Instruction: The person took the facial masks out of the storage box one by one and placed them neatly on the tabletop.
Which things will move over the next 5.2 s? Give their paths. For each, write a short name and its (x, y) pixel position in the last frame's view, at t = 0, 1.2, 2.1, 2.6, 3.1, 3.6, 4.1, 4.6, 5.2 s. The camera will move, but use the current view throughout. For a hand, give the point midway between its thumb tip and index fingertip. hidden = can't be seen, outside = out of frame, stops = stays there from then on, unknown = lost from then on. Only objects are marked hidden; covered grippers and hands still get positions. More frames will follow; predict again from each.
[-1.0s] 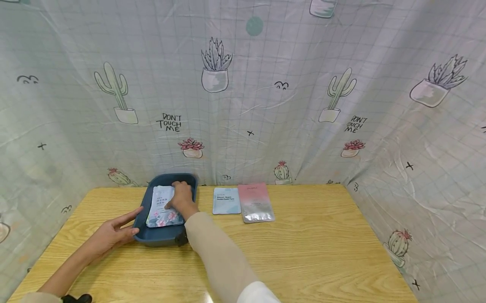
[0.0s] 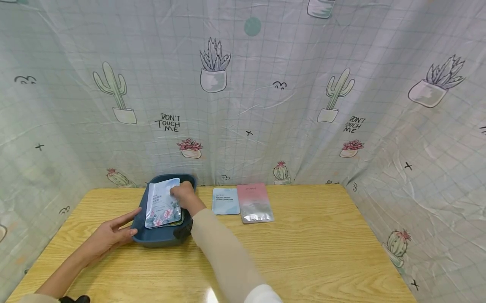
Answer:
blue floral face mask packet: (163, 203) (156, 202) (163, 197) (168, 194) (171, 189) (190, 184) (209, 183) (226, 185) (247, 193)
right hand: (170, 191) (162, 197) (170, 194) (183, 189) (184, 187) (197, 180) (215, 181) (233, 183) (254, 190)

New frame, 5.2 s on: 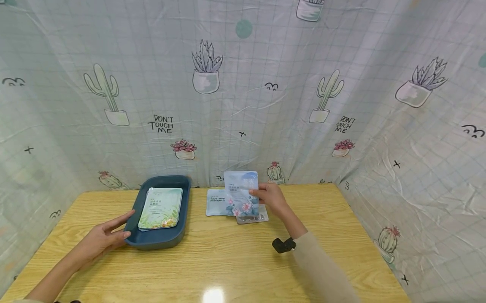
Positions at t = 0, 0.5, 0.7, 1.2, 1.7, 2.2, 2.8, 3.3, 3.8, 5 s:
blue floral face mask packet: (241, 194) (257, 196) (263, 196) (273, 198) (282, 194) (285, 198) (282, 202) stops
right hand: (248, 190) (263, 191) (269, 191) (280, 193) (287, 190) (290, 195) (293, 202) (291, 200) (290, 200) (282, 185)

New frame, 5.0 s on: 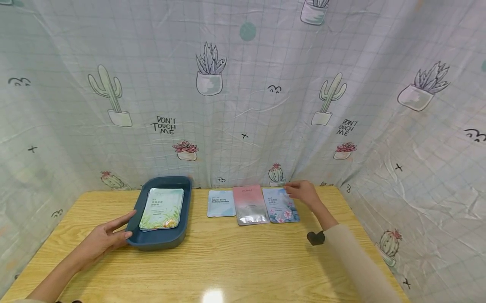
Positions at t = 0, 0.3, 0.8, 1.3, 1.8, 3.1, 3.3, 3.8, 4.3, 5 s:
right hand: (283, 187) (272, 186) (257, 187) (241, 188) (220, 189) (165, 190) (155, 192) (150, 194) (159, 203) (158, 199)

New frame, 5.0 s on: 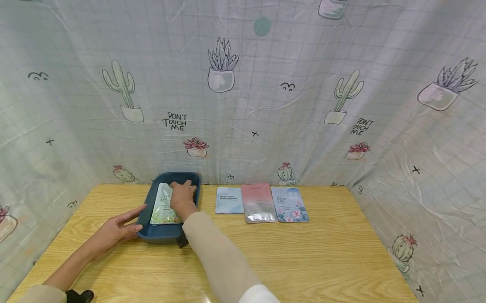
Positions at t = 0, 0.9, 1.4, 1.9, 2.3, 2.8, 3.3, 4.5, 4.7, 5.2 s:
green floral face mask packet: (169, 205) (167, 202) (165, 205) (169, 200) (170, 202) (170, 196) (174, 192) (190, 191) (196, 191) (211, 194)
right hand: (168, 195) (168, 194) (173, 199) (175, 198) (180, 195) (182, 194) (187, 191) (204, 192) (210, 191) (226, 195)

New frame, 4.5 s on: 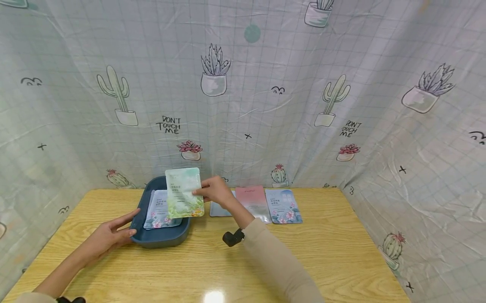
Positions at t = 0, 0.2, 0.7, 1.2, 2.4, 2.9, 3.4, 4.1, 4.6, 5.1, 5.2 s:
green floral face mask packet: (185, 193) (190, 193) (205, 195) (218, 219) (222, 241) stops
right hand: (198, 194) (204, 193) (220, 196) (234, 218) (235, 239) (234, 242) (235, 238) (203, 209) (175, 200) (160, 192) (160, 191)

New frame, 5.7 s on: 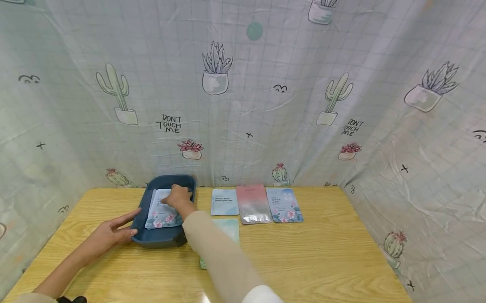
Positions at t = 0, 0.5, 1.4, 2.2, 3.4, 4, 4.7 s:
blue floral face mask packet: (166, 208) (165, 208) hidden (161, 203) (171, 196) (181, 195) (187, 193)

